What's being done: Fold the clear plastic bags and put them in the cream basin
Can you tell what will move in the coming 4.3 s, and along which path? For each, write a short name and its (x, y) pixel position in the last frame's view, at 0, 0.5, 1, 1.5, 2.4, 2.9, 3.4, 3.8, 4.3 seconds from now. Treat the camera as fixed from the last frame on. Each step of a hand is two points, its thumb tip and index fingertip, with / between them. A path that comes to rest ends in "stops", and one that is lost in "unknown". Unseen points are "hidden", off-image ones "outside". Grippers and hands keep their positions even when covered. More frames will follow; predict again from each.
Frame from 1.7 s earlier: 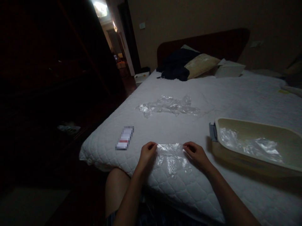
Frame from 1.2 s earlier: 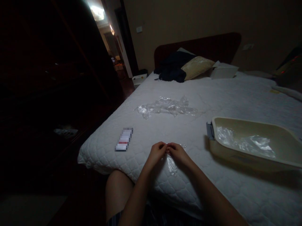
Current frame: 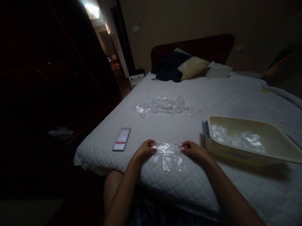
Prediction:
clear plastic bag: (168, 157) (167, 158) (168, 154) (169, 159) (167, 158) (171, 157) (175, 157) (177, 157) (165, 147)
left hand: (157, 150)/(155, 143) (157, 150)/(155, 142) (157, 152)/(156, 148) (155, 153)/(156, 150) (157, 154)/(159, 154) (163, 157)/(162, 158) (165, 149)/(165, 149) (167, 154)/(169, 152) (160, 145)/(159, 145)
right hand: (181, 150)/(182, 147) (179, 155)/(182, 155) (181, 151)/(182, 151) (182, 152)/(181, 151) (178, 152)/(175, 151) (177, 152)/(180, 155) (187, 150)/(189, 157) (193, 147)/(192, 153) (192, 147)/(191, 153)

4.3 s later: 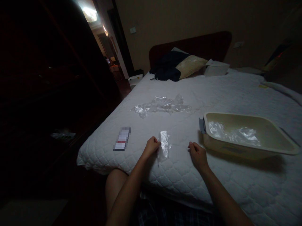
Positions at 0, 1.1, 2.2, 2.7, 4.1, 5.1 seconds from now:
clear plastic bag: (164, 145) (163, 148) (164, 147) (162, 147) (161, 148) (159, 139)
left hand: (159, 143)/(159, 143) (153, 161)/(156, 158) (167, 167)/(169, 174) (152, 156)/(155, 152) (156, 151)/(159, 148) (156, 143)/(156, 147)
right hand: (190, 143)/(189, 149) (174, 162)/(171, 157) (172, 163)/(165, 157) (171, 161)/(165, 158) (169, 150)/(166, 150) (166, 145)/(166, 142)

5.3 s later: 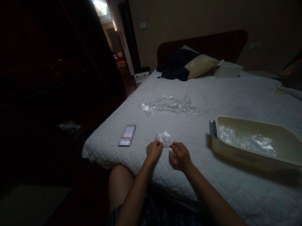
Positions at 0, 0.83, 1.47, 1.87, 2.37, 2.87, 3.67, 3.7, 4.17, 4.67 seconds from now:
clear plastic bag: (164, 139) (162, 139) (163, 138) (164, 136) (165, 139) (169, 152) (196, 150) (196, 150) (204, 153) (263, 129)
left hand: (161, 143)/(161, 146) (157, 144)/(158, 142) (162, 148)/(164, 141) (163, 146)/(165, 142) (162, 144)/(163, 145) (164, 142)/(166, 142) (194, 149)/(191, 145) (194, 149)/(191, 145) (199, 146)/(199, 145) (172, 135)/(172, 138)
right hand: (170, 151)/(169, 146) (169, 151)/(164, 144) (171, 150)/(166, 141) (173, 148)/(170, 139) (172, 149)/(171, 139) (175, 147)/(175, 147) (201, 148)/(201, 145) (202, 148)/(201, 145) (209, 150)/(208, 151) (267, 128)/(271, 131)

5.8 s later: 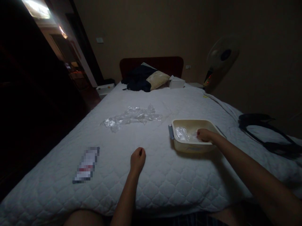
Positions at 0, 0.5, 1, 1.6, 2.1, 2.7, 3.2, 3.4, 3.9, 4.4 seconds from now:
clear plastic bag: hidden hidden hidden (149, 118) (152, 117) (151, 121) (142, 151) (142, 157) (139, 165) (134, 165)
left hand: (144, 150)/(145, 153) (144, 150)/(145, 153) (143, 150)/(145, 153) (126, 150)/(128, 151) (125, 150)/(127, 151) (126, 150)/(127, 151) (133, 156)/(133, 150) (143, 160)/(141, 150) (135, 156)/(137, 160) (134, 156)/(136, 159)

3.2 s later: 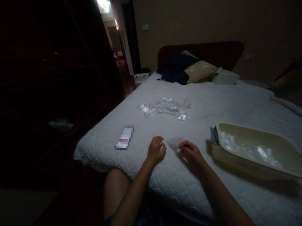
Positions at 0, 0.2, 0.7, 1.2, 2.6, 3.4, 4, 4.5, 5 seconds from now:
clear plastic bag: (176, 144) (176, 150) (170, 156) (165, 153) (175, 152) (172, 152) (173, 154) (171, 156) (177, 156)
left hand: (164, 145)/(165, 139) (174, 152)/(174, 142) (168, 146)/(168, 150) (166, 145)/(167, 149) (163, 147)/(163, 146) (160, 147)/(157, 145) (160, 151)/(160, 143) (164, 148)/(163, 142) (161, 146)/(169, 155)
right hand: (181, 148)/(181, 147) (185, 150)/(185, 149) (186, 146)/(185, 143) (168, 161)/(168, 151) (191, 142)/(190, 149) (184, 148)/(183, 143) (184, 148)/(181, 148) (182, 152)/(181, 150) (185, 142)/(185, 145)

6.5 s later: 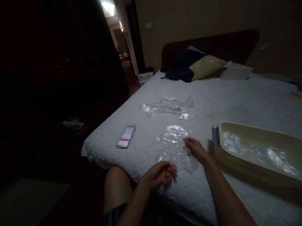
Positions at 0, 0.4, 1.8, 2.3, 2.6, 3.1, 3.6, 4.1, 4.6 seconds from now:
clear plastic bag: (176, 149) (175, 155) (173, 157) (167, 157) (171, 151) (170, 152) (169, 153) stops
left hand: (169, 163)/(176, 169) (158, 149)/(158, 150) unknown
right hand: (185, 140)/(183, 140) (184, 143)/(182, 140) (195, 159)/(196, 153) (182, 153)/(181, 150) (151, 160)/(151, 158) (156, 151)/(154, 152) (165, 146)/(165, 144) (170, 147)/(170, 141) (175, 146)/(174, 147)

